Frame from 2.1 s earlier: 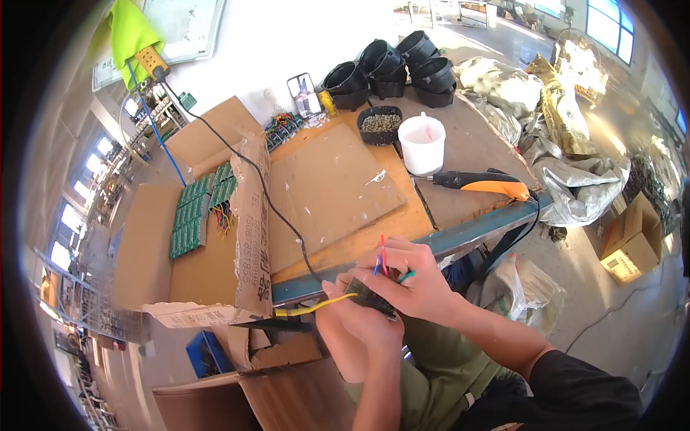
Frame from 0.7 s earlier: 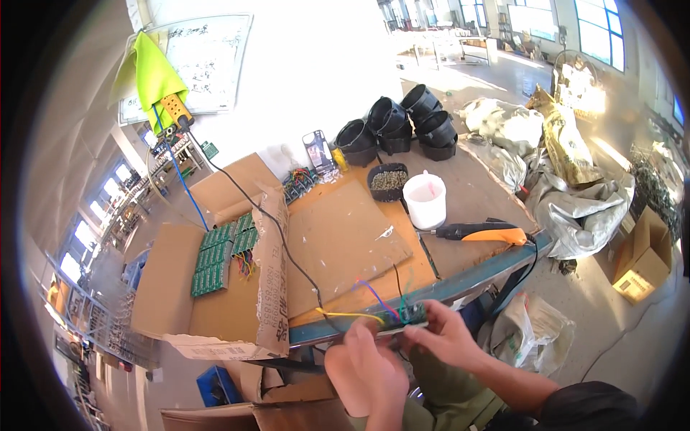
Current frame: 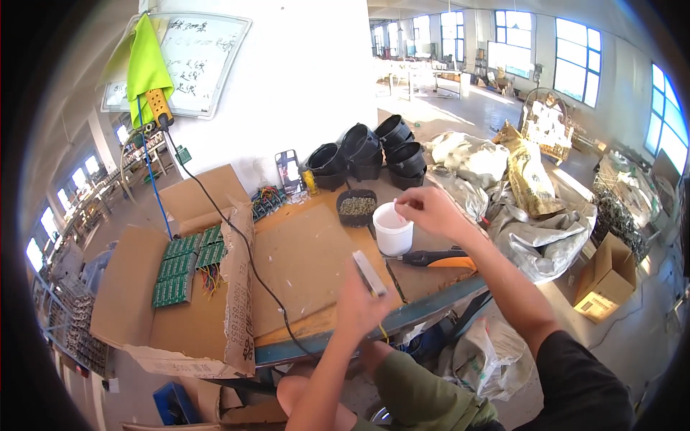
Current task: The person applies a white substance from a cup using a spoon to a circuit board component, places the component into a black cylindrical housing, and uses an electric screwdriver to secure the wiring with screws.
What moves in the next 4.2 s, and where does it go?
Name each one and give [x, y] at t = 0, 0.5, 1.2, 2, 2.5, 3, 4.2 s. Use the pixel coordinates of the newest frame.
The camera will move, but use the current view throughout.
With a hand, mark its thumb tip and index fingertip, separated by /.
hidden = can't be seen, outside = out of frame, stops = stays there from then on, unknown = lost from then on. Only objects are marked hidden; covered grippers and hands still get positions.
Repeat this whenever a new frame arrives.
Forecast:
green circuit board with metal heat sink and wires: [369, 275] [344, 265] [379, 239] [393, 248] [397, 254] [396, 260] [386, 273]
white plastic cup of paste: [394, 230] [394, 230] [388, 225] [398, 225] [406, 229] [406, 233] [405, 241]
left hand: [388, 287]/[365, 267] [369, 266]/[350, 257] [406, 240]/[371, 223] [417, 241]/[384, 224] [417, 248]/[394, 226] [417, 255]/[394, 235] [378, 244]/[386, 227]
right hand: [397, 214]/[399, 211] [397, 206]/[399, 204] [398, 205]/[401, 200] [418, 216]/[417, 211] [423, 221]/[424, 217] [428, 226]/[427, 225] [435, 236]/[441, 237]

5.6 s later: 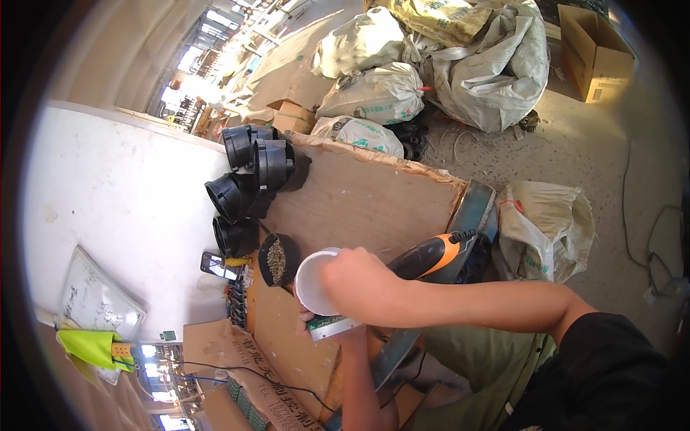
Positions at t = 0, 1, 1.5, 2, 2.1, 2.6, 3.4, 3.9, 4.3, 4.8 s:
green circuit board with metal heat sink and wires: [332, 326] [333, 317] [335, 313] [327, 314] [327, 313] [325, 312] [335, 299] [328, 298] [328, 299] [321, 301]
left hand: [353, 299]/[302, 303] [362, 282]/[313, 303] [362, 284]/[312, 300] [358, 286]/[310, 300] [360, 285]/[310, 299] [354, 287]/[305, 295] [358, 275]/[309, 284] [347, 274]/[306, 286] stops
right hand: [335, 290]/[336, 285] [336, 257]/[330, 255] [323, 280]/[314, 276] [324, 279]/[320, 274] [318, 284]/[314, 278] [322, 280]/[320, 276] [320, 272]/[321, 268] [315, 280]/[316, 275] [307, 278]/[306, 274] [310, 270]/[311, 266]

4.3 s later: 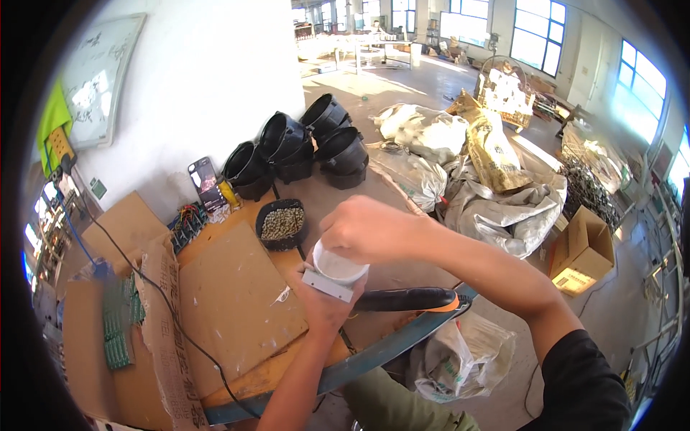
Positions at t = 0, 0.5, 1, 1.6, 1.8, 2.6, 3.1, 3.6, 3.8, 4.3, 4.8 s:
green circuit board with metal heat sink and wires: [328, 286] [318, 284] [341, 292] [349, 292] [347, 289] [341, 287] [341, 293] [323, 278] [310, 283] [305, 288] [328, 288]
pink plastic spoon: hidden hidden hidden [355, 245] [365, 247] [365, 245] [355, 256] [370, 230] [371, 221] [371, 227] [375, 248]
left hand: [366, 277]/[316, 265] [360, 280]/[313, 266] [371, 278]/[329, 253] [365, 274]/[337, 251] [366, 270]/[327, 264] [367, 271]/[323, 251] [370, 279]/[330, 246] [359, 275]/[313, 256] [347, 279]/[308, 258] [331, 306]/[313, 275] [357, 305]/[334, 280]
right hand: [344, 253]/[345, 249] [345, 249]/[348, 247] [356, 247]/[360, 244] [368, 243]/[371, 238] [380, 223]/[386, 222] [371, 234]/[377, 229] [376, 238]/[376, 238] [399, 221]/[396, 224] [405, 214]/[400, 218] [406, 231]/[396, 227] [404, 249]/[392, 246]

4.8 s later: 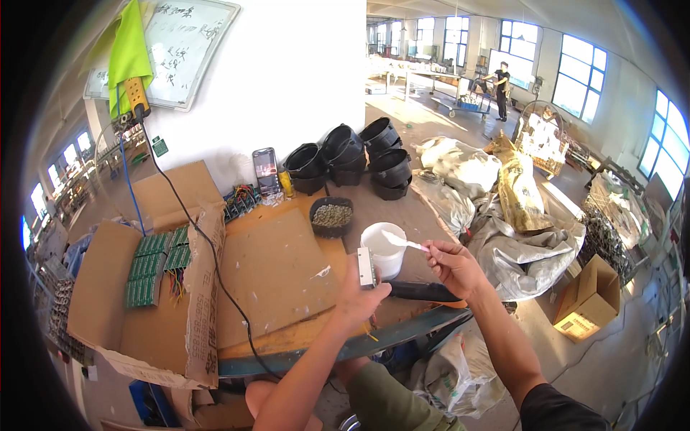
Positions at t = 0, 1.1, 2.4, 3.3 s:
green circuit board with metal heat sink and wires: [367, 268] [350, 287] stops
pink plastic spoon: [410, 244] [386, 271] [394, 273] [390, 286]
left hand: [388, 286]/[373, 263] [374, 302]/[355, 271] [381, 306]/[362, 275] [376, 305]/[355, 264]
right hand: [433, 248]/[423, 245] [421, 269]/[414, 264] [434, 265]/[427, 262] [429, 278]/[423, 275]

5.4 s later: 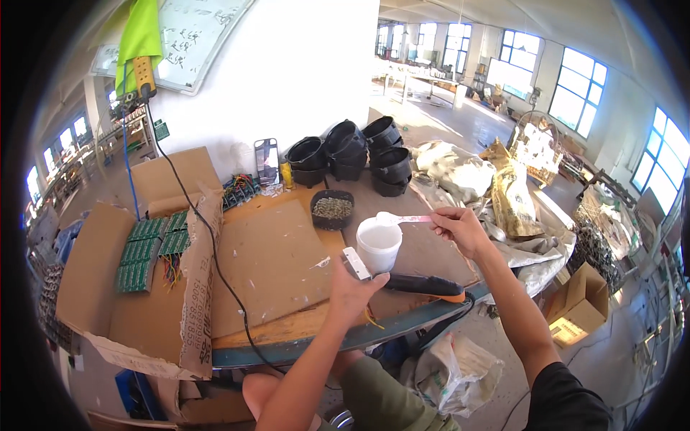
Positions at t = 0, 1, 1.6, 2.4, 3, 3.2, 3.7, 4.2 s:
pink plastic spoon: [408, 219] [390, 244] [385, 251] [391, 257] [387, 255] [389, 265] [390, 272] [397, 269]
left hand: [386, 275]/[358, 256] [383, 281]/[348, 250] [385, 284]/[351, 246] [384, 287]/[355, 247] [382, 286]/[354, 248] [381, 286]/[353, 248] [381, 282]/[346, 248] [389, 294]/[352, 252]
right hand: [435, 217]/[430, 217] [423, 241]/[419, 233] [417, 251]/[411, 243] [424, 247]/[415, 244] [422, 246]/[412, 247] [422, 255]/[413, 255] [423, 262]/[413, 260] [429, 258]/[422, 256]

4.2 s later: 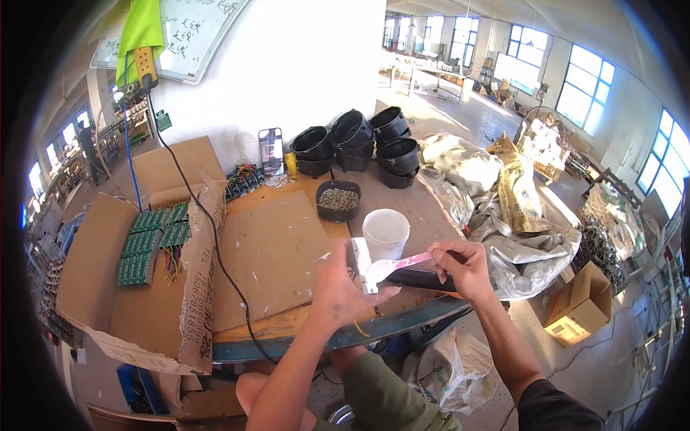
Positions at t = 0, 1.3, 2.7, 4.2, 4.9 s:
green circuit board with metal heat sink and wires: [363, 265] [335, 258] [327, 260] [283, 326] [286, 345]
pink plastic spoon: [402, 263] [383, 284] [418, 231] [405, 228] [405, 228]
left hand: [394, 289]/[357, 245] [376, 266]/[320, 241] [360, 272]/[317, 249] [311, 335]/[280, 315] [310, 342]/[272, 328]
right hand: [436, 253]/[429, 250] [415, 299]/[408, 291] [449, 243]/[444, 239] [446, 367]/[443, 363] [434, 363]/[436, 363]

